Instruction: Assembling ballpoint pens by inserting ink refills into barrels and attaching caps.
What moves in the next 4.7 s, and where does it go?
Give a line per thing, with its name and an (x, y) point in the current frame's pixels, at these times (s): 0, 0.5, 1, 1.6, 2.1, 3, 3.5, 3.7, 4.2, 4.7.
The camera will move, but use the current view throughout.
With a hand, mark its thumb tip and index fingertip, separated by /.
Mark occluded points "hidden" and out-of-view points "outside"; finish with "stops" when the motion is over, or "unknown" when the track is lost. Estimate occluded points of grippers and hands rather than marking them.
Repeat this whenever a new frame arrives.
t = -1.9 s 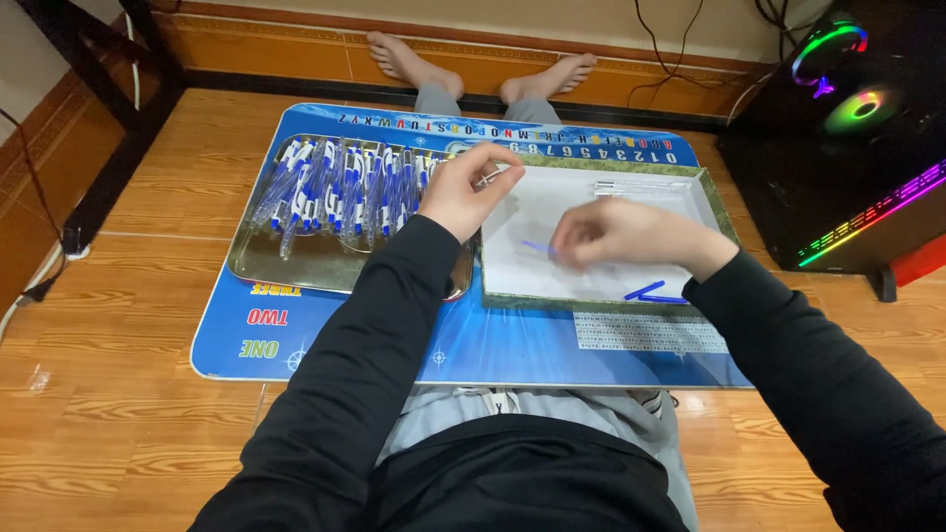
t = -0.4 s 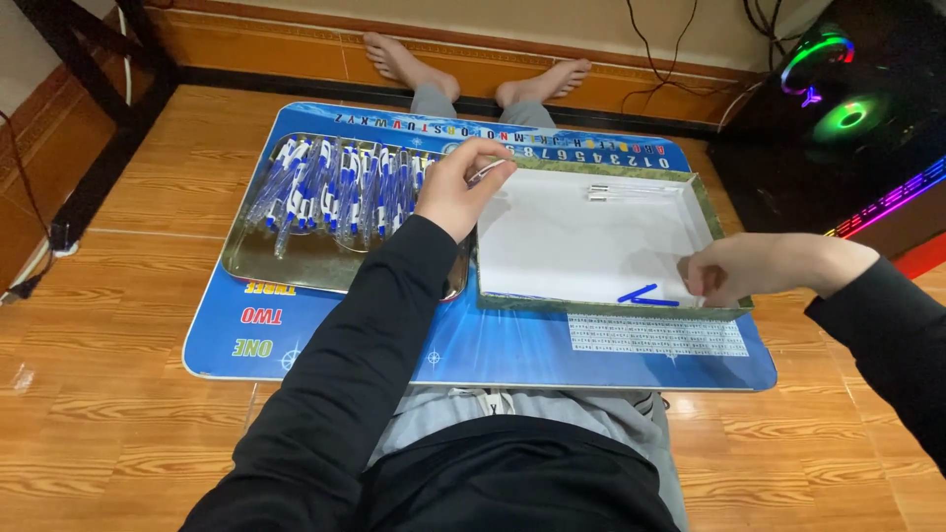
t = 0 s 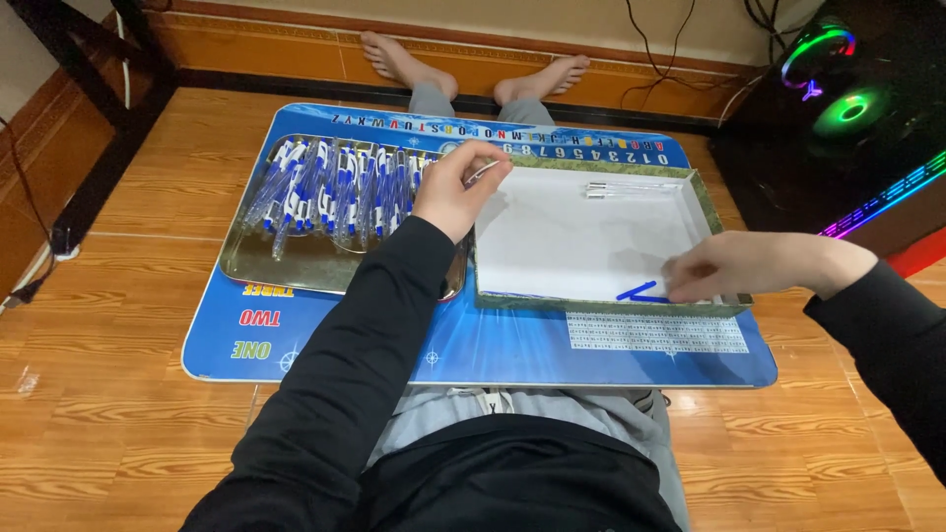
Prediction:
clear pen barrel with white clip: (480, 173) (480, 176) (488, 183) (487, 184) (483, 181) (490, 186) (487, 179) (484, 166) (387, 175) hidden
blue pen clicker cap: (637, 290) (636, 291) (588, 171) (541, 162) (530, 167) (529, 171) (511, 167) (503, 142) hidden hidden
left hand: (505, 171)/(504, 164) (506, 174)/(506, 167) (517, 183)/(522, 172) (516, 180)/(519, 167) (510, 179)/(514, 167) (513, 183)/(519, 169) (510, 174)/(509, 161) (496, 164)/(500, 142) (432, 174)/(432, 159) (428, 201)/(424, 192)
right hand: (677, 298)/(677, 304) (668, 306)/(666, 308) (596, 198)/(585, 179) (526, 167)/(530, 177) (543, 159)/(537, 155) (546, 163)/(545, 153) (536, 168)/(514, 166) (541, 168)/(522, 162) (539, 178)/(520, 175) (533, 187)/(514, 186)

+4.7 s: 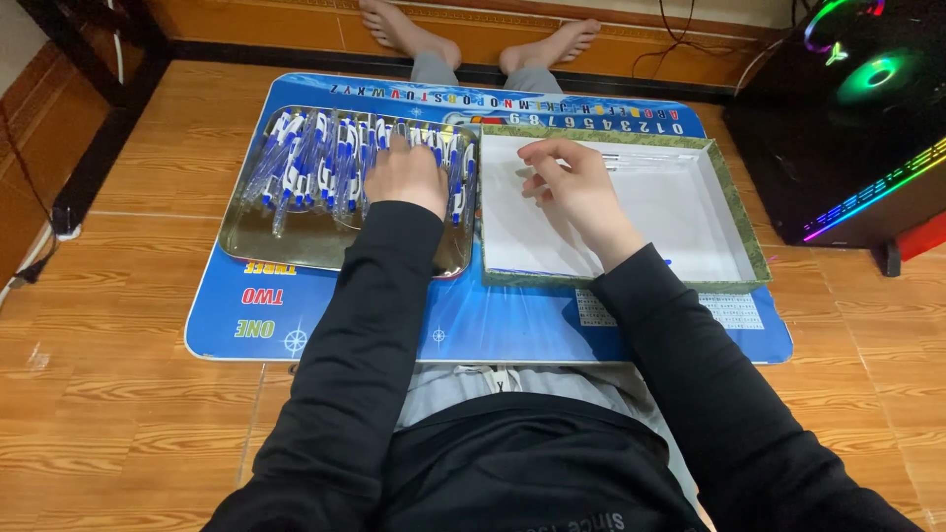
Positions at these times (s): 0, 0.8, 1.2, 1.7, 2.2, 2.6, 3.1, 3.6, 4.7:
clear pen barrel with white clip: hidden hidden (639, 172) (618, 166) (553, 116) (639, 102) (638, 174) stops
left hand: (430, 174)/(425, 164) (506, 167)/(507, 172) (501, 169)/(500, 175) (501, 169)/(502, 175) (511, 152)/(520, 146) (521, 179)/(526, 172) (526, 178)/(530, 182) (530, 178)/(528, 189) (416, 183)/(414, 180)
right hand: (540, 157)/(520, 156) (601, 191)/(603, 167) (637, 177)/(633, 160) (609, 171)/(615, 163) (564, 123)/(559, 114) (649, 97)/(647, 75) (636, 181)/(640, 170) (636, 176)/(634, 160) (676, 268)/(679, 275)

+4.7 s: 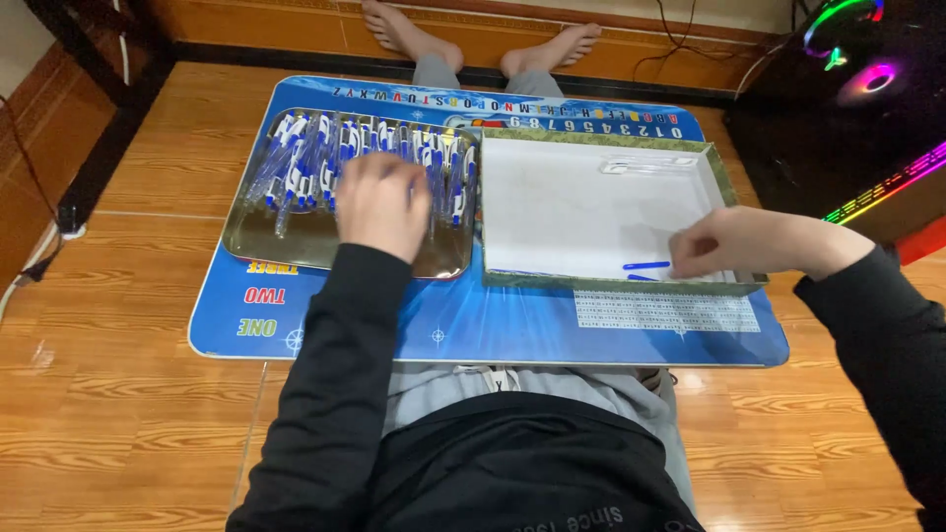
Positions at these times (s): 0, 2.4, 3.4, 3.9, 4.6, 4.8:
blue ink refill: (529, 273) (529, 273) (529, 273) (529, 273) (563, 230) (611, 175)
clear pen barrel with white clip: hidden hidden hidden hidden (374, 156) (454, 153)
left hand: (420, 182)/(418, 179) (361, 196)/(354, 183) (364, 198)/(360, 195) (371, 190)/(361, 189) (433, 197)/(442, 187) (484, 209)/(504, 211)
right hand: (680, 269)/(683, 275) (805, 93)/(776, 122) (715, 279)/(701, 286) (599, 254)/(593, 250) (571, 232)/(558, 233) (613, 169)/(605, 149)

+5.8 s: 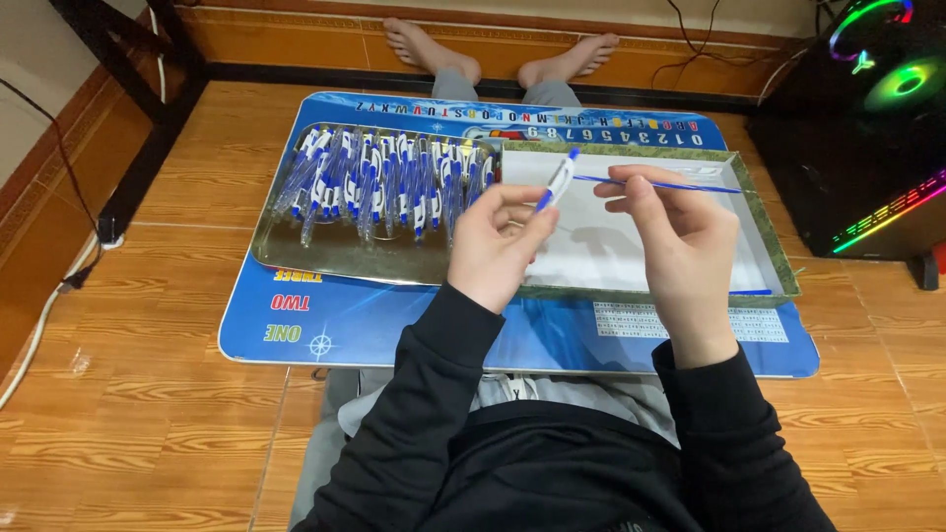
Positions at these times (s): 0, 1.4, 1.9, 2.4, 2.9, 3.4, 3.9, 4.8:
blue ink refill: (656, 185) (653, 191) (685, 231) (720, 230) (756, 265) (704, 243) (739, 116) (699, 207)
clear pen barrel with white clip: (542, 202) (569, 215) (583, 225) (575, 225) (567, 221) (600, 237) (671, 107) (673, 213)
blue pen clicker cap: (573, 154) (565, 160) (626, 184) (715, 210) (730, 295) hidden hidden (732, 293)
blue ink refill: hidden hidden hidden hidden hidden hidden (584, 205) (547, 183)
left hand: (553, 213)/(542, 197) (575, 216)/(563, 197) (596, 235)/(588, 215) (572, 233)/(583, 225) (561, 231)/(571, 220) (546, 219)/(543, 197) (559, 231)/(576, 234) (530, 220)/(552, 218)
right hand: (634, 178)/(613, 173) (644, 184)/(611, 181) (622, 197)/(605, 178) (722, 226)/(717, 210) (724, 291)/(739, 290) (640, 272)/(606, 239) (666, 118)/(642, 126) (676, 219)/(689, 213)

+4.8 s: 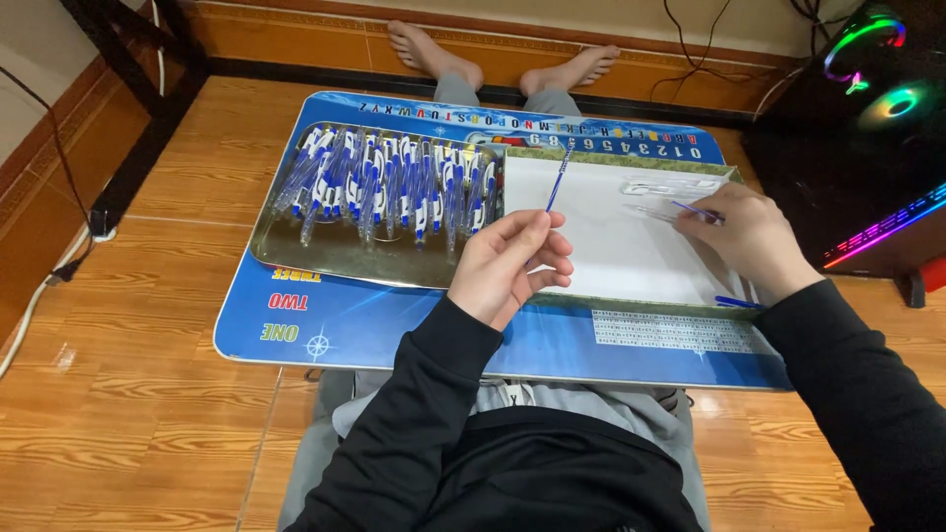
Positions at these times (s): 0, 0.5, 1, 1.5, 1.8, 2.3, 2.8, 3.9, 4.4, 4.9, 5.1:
blue ink refill: (704, 214) (698, 229) (702, 207) (725, 167) (652, 142) (552, 130) (539, 146) (570, 247) (565, 263) (593, 238) (592, 235)
clear pen barrel with white clip: (677, 220) (681, 236) (690, 208) stops
blue ink refill: (557, 186) (553, 187) (556, 187) (564, 191) (558, 196) (548, 198) (554, 201) (552, 256) (552, 290) hidden hidden
left hand: (540, 222)/(562, 221) (536, 222)/(558, 219) (537, 222)/(558, 220) (548, 229)/(556, 223) (550, 227)/(553, 225) (539, 226)/(544, 229) (542, 229)/(547, 230) (546, 241)/(534, 226) (535, 241)/(532, 224) (358, 203)/(333, 177) (348, 206)/(338, 188)
right hand: (681, 226)/(694, 220) (684, 242)/(682, 237) (693, 218)/(696, 209) (670, 183)/(655, 175) (584, 158)/(564, 152) (508, 167)/(512, 173) (513, 159)/(510, 169) (560, 281)/(561, 273) (556, 293)/(557, 294) (572, 259)/(569, 279) (573, 251)/(563, 268)

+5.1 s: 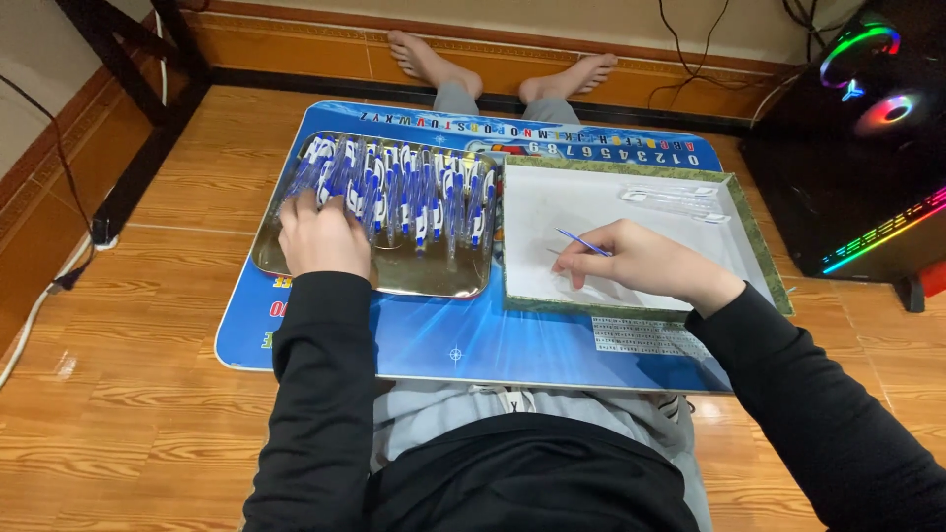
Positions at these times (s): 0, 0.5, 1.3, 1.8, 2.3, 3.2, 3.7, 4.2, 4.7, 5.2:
blue ink refill: (590, 245) (591, 245) (634, 203) (649, 187) (630, 228) hidden hidden hidden (568, 147) (696, 137)
blue and white ballpoint pen: hidden (296, 192) (520, 201) (541, 223) (550, 225) (471, 193) (472, 198) (482, 189) (502, 200) (510, 210)
left hand: (349, 217)/(340, 200) (316, 217)/(312, 195) (457, 174)/(443, 136) (520, 193)/(519, 179) (538, 204)/(530, 192) (474, 172)/(472, 167) (476, 175)/(475, 171) (492, 191)/(483, 180) (513, 209)/(504, 191) (516, 210)/(528, 205)
right hand: (571, 261)/(562, 278) (576, 259)/(564, 272) (592, 215)/(561, 211) (631, 196)/(592, 193) (585, 214)/(559, 214) unknown

